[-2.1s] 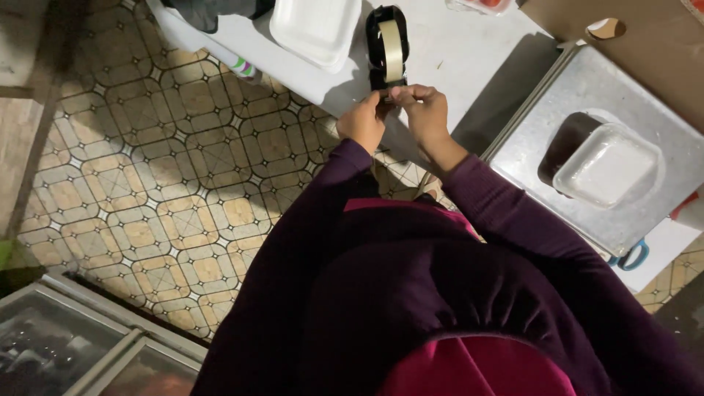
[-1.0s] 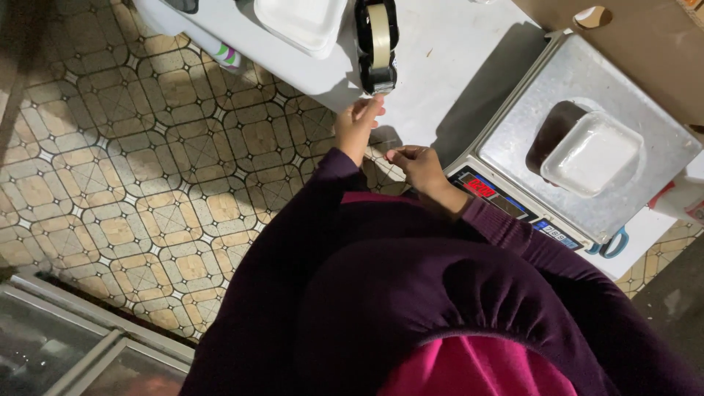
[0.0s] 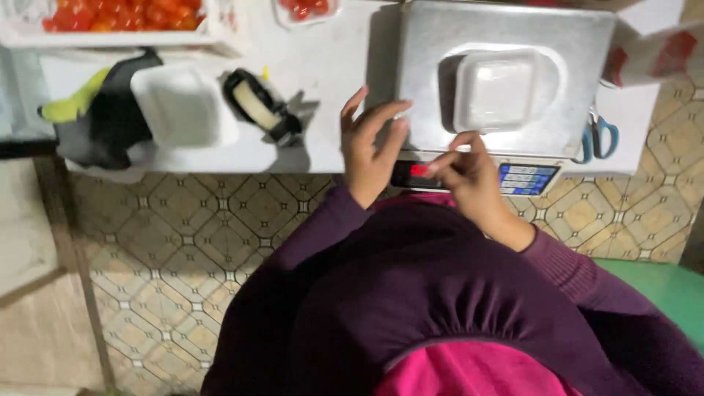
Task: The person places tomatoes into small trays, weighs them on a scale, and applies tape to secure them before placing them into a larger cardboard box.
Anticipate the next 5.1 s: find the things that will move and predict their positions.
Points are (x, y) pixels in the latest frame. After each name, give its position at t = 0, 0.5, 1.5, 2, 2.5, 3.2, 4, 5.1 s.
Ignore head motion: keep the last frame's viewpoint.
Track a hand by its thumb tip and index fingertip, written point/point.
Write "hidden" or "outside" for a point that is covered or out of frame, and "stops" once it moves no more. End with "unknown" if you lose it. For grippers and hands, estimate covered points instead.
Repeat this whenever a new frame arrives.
white tray of cherry tomatoes in clear wrap: (496, 91) (507, 93) (489, 96) (489, 88) (505, 100) outside outside hidden
white tray of cherry tomatoes in clear wrap: hidden outside outside outside outside outside outside (489, 82)
strip of clear tape: (418, 139) (532, 98) (515, 90) hidden hidden hidden hidden hidden
left hand: (403, 118)/(408, 104) (533, 70)/(540, 60) (518, 44)/(509, 38) (482, 51)/(464, 64) (490, 34)/(496, 17) (332, 227)/(332, 220) outside (476, 132)/(494, 120)
right hand: (430, 167)/(451, 148) (526, 131)/(554, 123) (512, 128)/(531, 106) (525, 113)/(536, 82) (541, 88)/(493, 77) outside (672, 16)/outside (527, 35)/(495, 39)

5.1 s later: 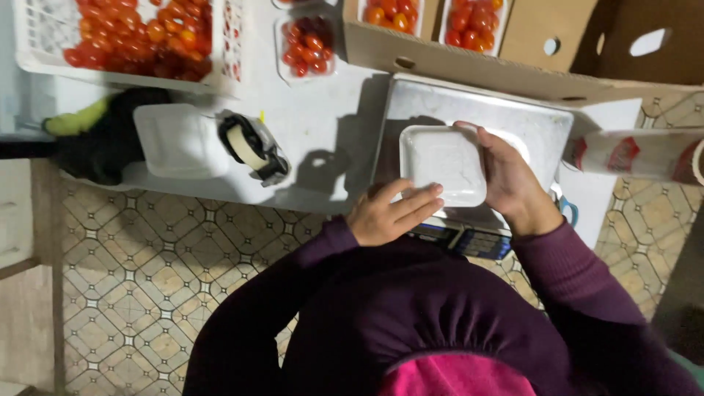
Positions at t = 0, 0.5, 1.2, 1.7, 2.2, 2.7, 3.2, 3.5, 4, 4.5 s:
white tray of cherry tomatoes in clear wrap: (442, 165) (445, 176) stops
strip of clear tape: hidden hidden hidden (263, 181) (284, 206) (287, 206) (293, 206) (316, 229) (448, 209) (445, 208)
left hand: (427, 207)/(441, 200) (444, 183)/(410, 139) (277, 193)/(250, 185) (272, 194)/(267, 171) (268, 183)/(257, 173) (274, 183)/(277, 184) (281, 185)/(280, 186) (281, 227)/(292, 213) (422, 236)/(418, 206) (417, 229)/(414, 203)
right hand: (481, 128)/(458, 123) (462, 154)/(461, 140) (283, 176)/(289, 164) (265, 186)/(264, 191) (294, 228)/(297, 229) (299, 228)/(303, 225) (302, 224)/(307, 203) (332, 254)/(337, 232) (482, 218)/(485, 189) (485, 218)/(480, 152)

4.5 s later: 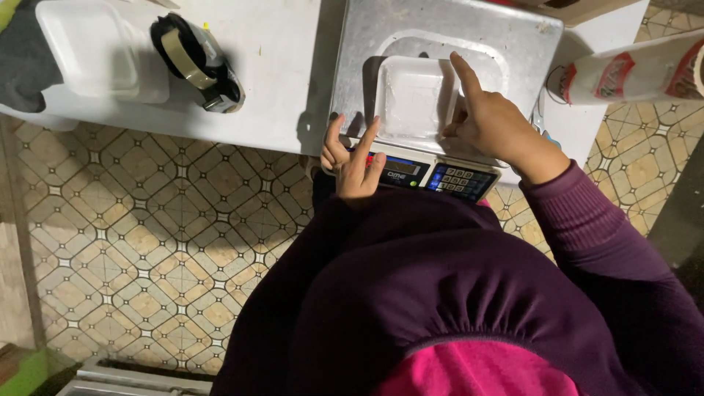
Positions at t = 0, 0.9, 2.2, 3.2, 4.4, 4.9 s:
strip of clear tape: (411, 128) (426, 128) hidden hidden hidden hidden
strip of clear tape: hidden hidden (209, 113) (250, 137) (414, 85) (407, 79)
left hand: (381, 153)/(377, 123) (418, 117)/(392, 73) (218, 116)/(217, 96) (240, 114)/(239, 112) (372, 121)/(372, 88) (374, 115)/(367, 81)
right hand: (456, 138)/(453, 56) (438, 132)/(467, 56) (213, 119)/(217, 128) (261, 159)/(272, 133) (465, 91)/(453, 61) (450, 73)/(442, 70)

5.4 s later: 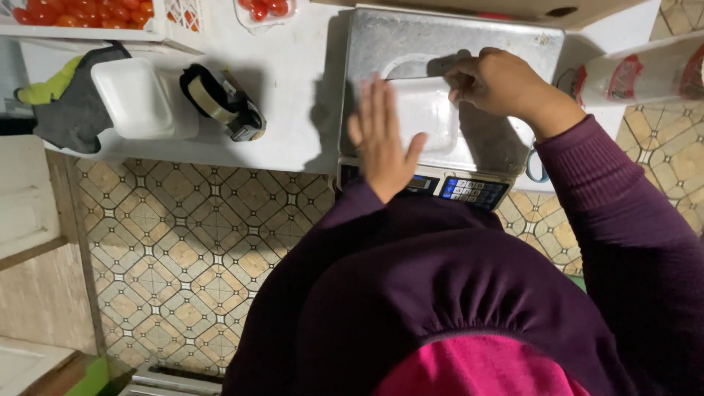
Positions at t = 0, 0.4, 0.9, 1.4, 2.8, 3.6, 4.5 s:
white tray of cherry tomatoes in clear wrap: (419, 117) (423, 114) (415, 116) (449, 100) outside stops
white tray of cherry tomatoes in clear wrap: (265, 9) (265, 9) (265, 9) (265, 9) (265, 9) (242, 4) (410, 120)
left hand: (425, 134)/(386, 84) (434, 122)/(391, 80) (388, 102)/(389, 86) (400, 92)/(476, 123) (226, 189)/(248, 180) (219, 196)/(232, 186) (409, 130)/(401, 108)
right hand: (454, 95)/(450, 84) (450, 96)/(447, 87) (417, 85)/(421, 86) (461, 74)/(433, 41) (261, 4)/outside (255, 2)/outside (428, 89)/(427, 80)

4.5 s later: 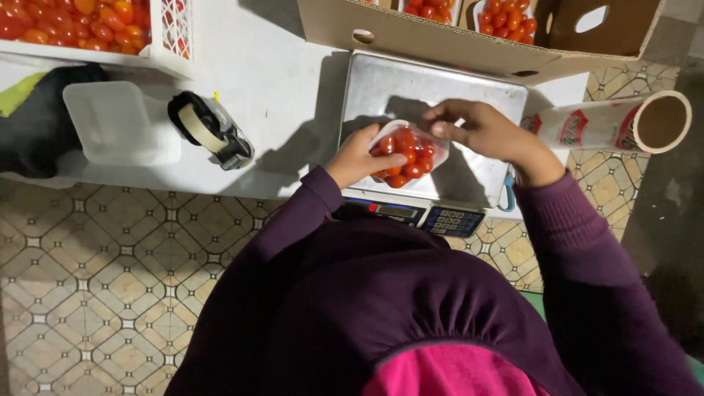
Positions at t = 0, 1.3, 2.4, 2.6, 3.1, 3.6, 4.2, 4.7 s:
white tray of cherry tomatoes in clear wrap: (407, 154) (401, 185) (401, 199) (398, 203) (390, 142) (390, 138) (407, 141) (420, 142)
left hand: (405, 163)/(394, 142) (392, 179)/(393, 181) (391, 186)/(385, 188) (391, 198)/(385, 198) (393, 167)/(386, 170) (395, 176)/(372, 124) (413, 181)/(388, 145) (274, 194)/(264, 185)
right hand: (428, 128)/(424, 119) (418, 167)/(421, 171) (419, 184)/(413, 180) (414, 195)/(416, 168) (412, 143)/(408, 111) (415, 143)/(433, 121) (402, 125)/(418, 89) (267, 143)/(268, 142)

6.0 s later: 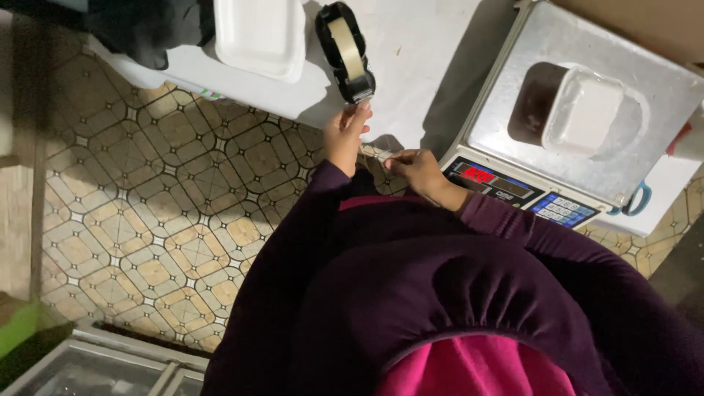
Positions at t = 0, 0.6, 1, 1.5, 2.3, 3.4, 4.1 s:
strip of clear tape: (376, 135) (398, 151) (557, 143) (639, 83) (594, 80) hidden hidden
left hand: (368, 104)/(366, 107) (380, 124)/(381, 121) (529, 148)/(533, 118) (601, 109)/(591, 74) (557, 100)/(551, 75) (613, 115)/(604, 56) (362, 114)/(352, 95)
right hand: (385, 163)/(384, 162) (412, 177)/(410, 174) (575, 175)/(573, 167) (674, 94)/(677, 66) (624, 90)/(618, 88) (627, 105)/(618, 82) (366, 90)/(367, 85)

